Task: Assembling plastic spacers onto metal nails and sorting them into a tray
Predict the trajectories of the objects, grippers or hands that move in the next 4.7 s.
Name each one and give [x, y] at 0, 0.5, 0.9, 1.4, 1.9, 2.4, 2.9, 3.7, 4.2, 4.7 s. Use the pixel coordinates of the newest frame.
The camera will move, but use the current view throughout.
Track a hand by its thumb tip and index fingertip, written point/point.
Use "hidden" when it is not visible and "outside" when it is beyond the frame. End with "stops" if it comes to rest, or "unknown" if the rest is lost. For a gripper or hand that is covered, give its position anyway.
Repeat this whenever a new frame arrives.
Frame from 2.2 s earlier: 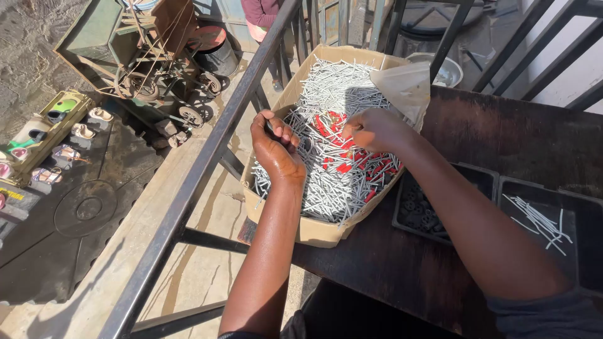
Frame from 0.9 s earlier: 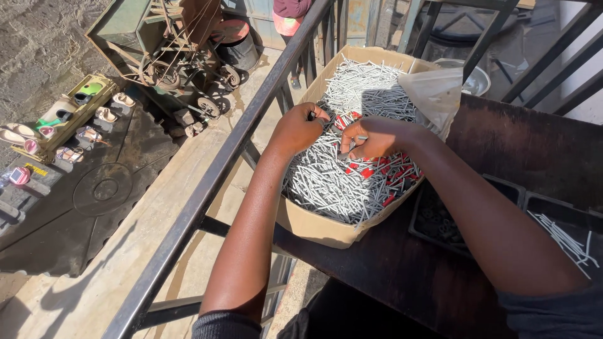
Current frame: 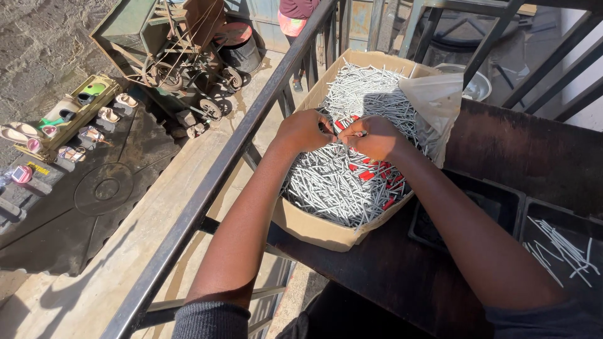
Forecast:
red plastic spacer: hidden hidden hidden [323, 151] [335, 136] [447, 195] hidden hidden hidden hidden
handful of dark grey spacers: [324, 127] [325, 124] [314, 132] [317, 143] [319, 154] [433, 203] [437, 206] [442, 211] [459, 228] [468, 241]
handful of dark grey spacers: hidden [379, 137] [376, 133] [372, 129] [368, 125] [491, 217] [545, 242] hidden hidden [568, 288]
left hand: [331, 138]/[331, 135] [344, 141]/[333, 134] [339, 148]/[325, 142] [322, 128]/[327, 137] [318, 137]/[330, 133] [441, 179]/[451, 176] [508, 221]/[504, 217] [449, 185]/[458, 185] [474, 201]/[483, 200] [492, 215]/[500, 213]
right hand: [344, 142]/[340, 139] [362, 118]/[354, 125] [330, 92]/[332, 97] [325, 119]/[329, 110] [362, 126]/[361, 122] [485, 195]/[482, 189] [511, 225]/[523, 218] [593, 226]/[581, 227] [561, 260]/[554, 251] [556, 253]/[548, 246]

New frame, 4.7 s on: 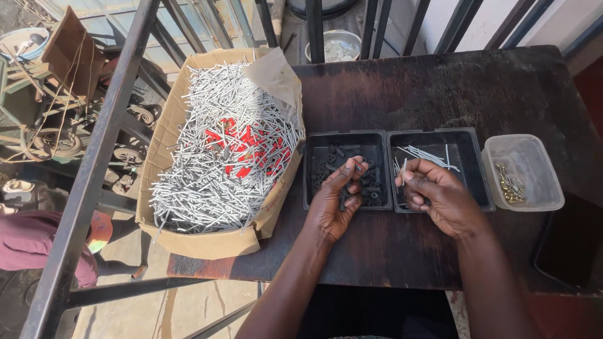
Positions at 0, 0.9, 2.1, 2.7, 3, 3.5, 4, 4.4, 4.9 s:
red plastic spacer: hidden [353, 168] hidden hidden [337, 166] hidden hidden hidden hidden
handful of dark grey spacers: [345, 193] hidden hidden hidden hidden hidden [318, 181] [325, 185] [363, 192]
handful of dark grey spacers: [421, 200] hidden [370, 180] [361, 166] [356, 158] [348, 145] [405, 180] [404, 177] [403, 174]
white metal nail: [403, 170] [360, 176] [352, 169] [335, 182] [335, 161] [325, 128] [383, 152] [440, 162] hidden
left hand: [351, 163]/[361, 158] [357, 167]/[360, 163] [342, 189]/[347, 193] [331, 189]/[333, 194] [322, 192]/[325, 199] [328, 182]/[326, 186] [320, 156]/[332, 153] [327, 168]/[337, 154] [355, 172]/[368, 156]
right hand: [404, 175]/[398, 171] [365, 177]/[362, 180] [353, 174]/[348, 171] [333, 185]/[327, 184] [343, 163]/[336, 164] [334, 127]/[319, 118] [389, 155]/[383, 151] [430, 166]/[430, 156] [443, 144]/[396, 140]

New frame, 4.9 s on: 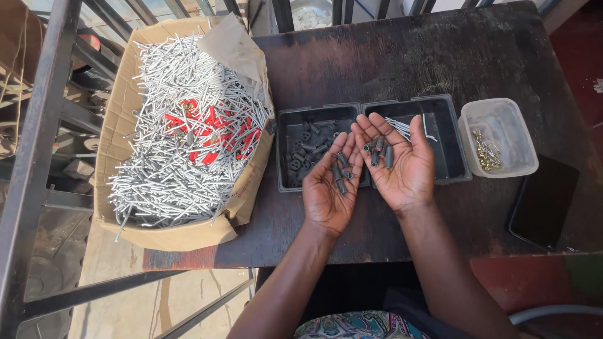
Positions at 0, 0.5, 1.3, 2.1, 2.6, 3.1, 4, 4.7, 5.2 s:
red plastic spacer: hidden hidden hidden hidden [359, 168] hidden hidden hidden [303, 147]
handful of dark grey spacers: [341, 173] [322, 170] [293, 161] [303, 156] [309, 152] hidden hidden hidden hidden
handful of dark grey spacers: [380, 152] [365, 159] [373, 153] [351, 164] [353, 165] [412, 139] [393, 179] [371, 168] [409, 173]
white metal nail: hidden hidden hidden hidden hidden [382, 136] [369, 162] [340, 162] [395, 157]
left hand: [331, 153]/[344, 135] [315, 154]/[320, 133] [282, 143]/[285, 133] [297, 149]/[297, 132] [304, 152]/[307, 128] [308, 155]/[311, 142] [329, 153]/[333, 141] [332, 157]/[331, 141] [302, 145]/[311, 138]
right hand: [419, 117]/[371, 116] [330, 154]/[330, 144] [343, 160]/[347, 145] [319, 169]/[319, 152] [323, 168]/[323, 154] [383, 135]/[381, 129] [366, 158]/[361, 159] [345, 166]/[345, 169] [397, 149]/[389, 148]

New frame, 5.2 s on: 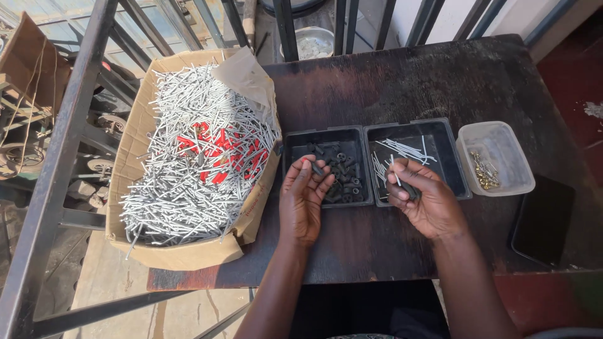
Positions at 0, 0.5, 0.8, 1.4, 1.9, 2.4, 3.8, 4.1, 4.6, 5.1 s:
red plastic spacer: [308, 166] [320, 168] [328, 170] [343, 173] [359, 172] [342, 191] [325, 182] hidden hidden hidden
handful of dark grey spacers: [410, 190] [448, 193] [459, 193] [456, 176] [434, 183] [395, 197] hidden hidden hidden hidden
white metal nail: [396, 175] [437, 173] [450, 172] [438, 141] hidden hidden hidden hidden hidden hidden
white metal nail: hidden hidden hidden hidden hidden hidden hidden [381, 165] [354, 183] [354, 184]
left hand: [307, 164]/[315, 157] [299, 154]/[312, 156] [319, 155]/[325, 149] [341, 165]/[344, 163] [356, 172]/[364, 165] [370, 180]/[366, 179] [332, 166]/[335, 162] [335, 162]/[340, 157] stops
right hand: [397, 167]/[390, 166] [439, 171]/[437, 171] [454, 170]/[447, 168] [474, 146]/[440, 143] [447, 160]/[420, 148] [387, 185]/[375, 159] [407, 187]/[403, 187] [388, 179]/[385, 179] [360, 197]/[361, 197] [361, 197]/[362, 198]

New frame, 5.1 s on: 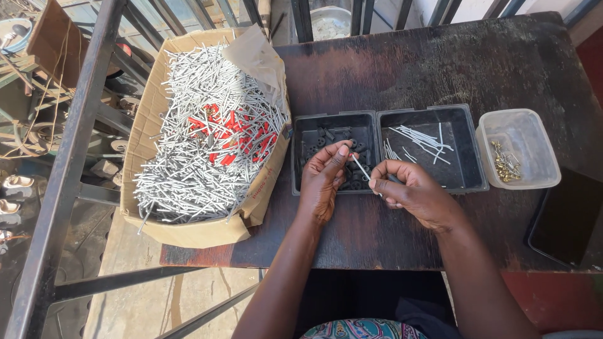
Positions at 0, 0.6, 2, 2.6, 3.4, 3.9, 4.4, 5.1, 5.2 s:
red plastic spacer: hidden [338, 151] [332, 181] [332, 181] [332, 181] [332, 181] [362, 159] [355, 166] [352, 165]
handful of dark grey spacers: hidden hidden [430, 200] [436, 202] [425, 173] [407, 175] [418, 162] [383, 155] [354, 162]
white metal nail: [363, 170] [362, 164] [416, 188] [420, 191] [429, 145] [409, 146] [419, 133] hidden hidden
left hand: [346, 150]/[350, 142] [363, 159]/[363, 154] [314, 144]/[314, 148] [317, 143]/[312, 141] [313, 156]/[312, 161] [315, 170]/[314, 163] [361, 158]/[366, 152] [349, 146]/[362, 146] [345, 146]/[354, 145]
right hand: [369, 184]/[371, 185] [368, 178]/[369, 179] [406, 179]/[405, 178] [413, 182]/[410, 180] [428, 153]/[420, 150] [409, 154]/[400, 151] [417, 140]/[410, 137] [391, 123]/[374, 128] [361, 129]/[343, 125]

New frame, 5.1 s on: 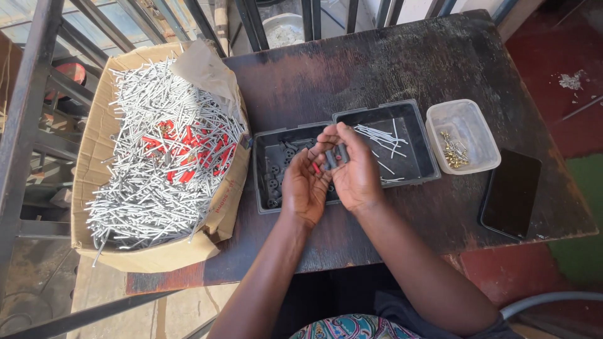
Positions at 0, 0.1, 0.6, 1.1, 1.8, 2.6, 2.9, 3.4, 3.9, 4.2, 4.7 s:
red plastic spacer: [316, 169] [313, 168] [300, 167] [293, 168] hidden hidden hidden hidden hidden hidden [300, 152]
handful of dark grey spacers: [336, 156] [311, 166] [293, 173] [287, 174] [279, 182] [287, 184] hidden hidden hidden hidden hidden
white metal nail: hidden hidden hidden [362, 124] [281, 154] [317, 153] [325, 156] [314, 166] [312, 168] [313, 167] [317, 166]
left hand: [307, 150]/[319, 149] [304, 151]/[313, 148] [294, 158]/[303, 140] [281, 159]/[291, 140] [275, 160]/[280, 143] [287, 157]/[300, 145] [295, 155]/[300, 147] [291, 156]/[298, 146] [298, 160]/[300, 151] [296, 158]/[299, 149] [306, 160]/[307, 150]
right hand: [340, 125]/[325, 131] [309, 134]/[293, 131] [376, 143]/[371, 146] [368, 139]/[370, 136] [277, 165]/[278, 165] [292, 154]/[290, 148] [303, 159]/[301, 145] [313, 166]/[302, 164] [310, 168]/[296, 170] [314, 166]/[298, 165] [328, 170]/[317, 169]

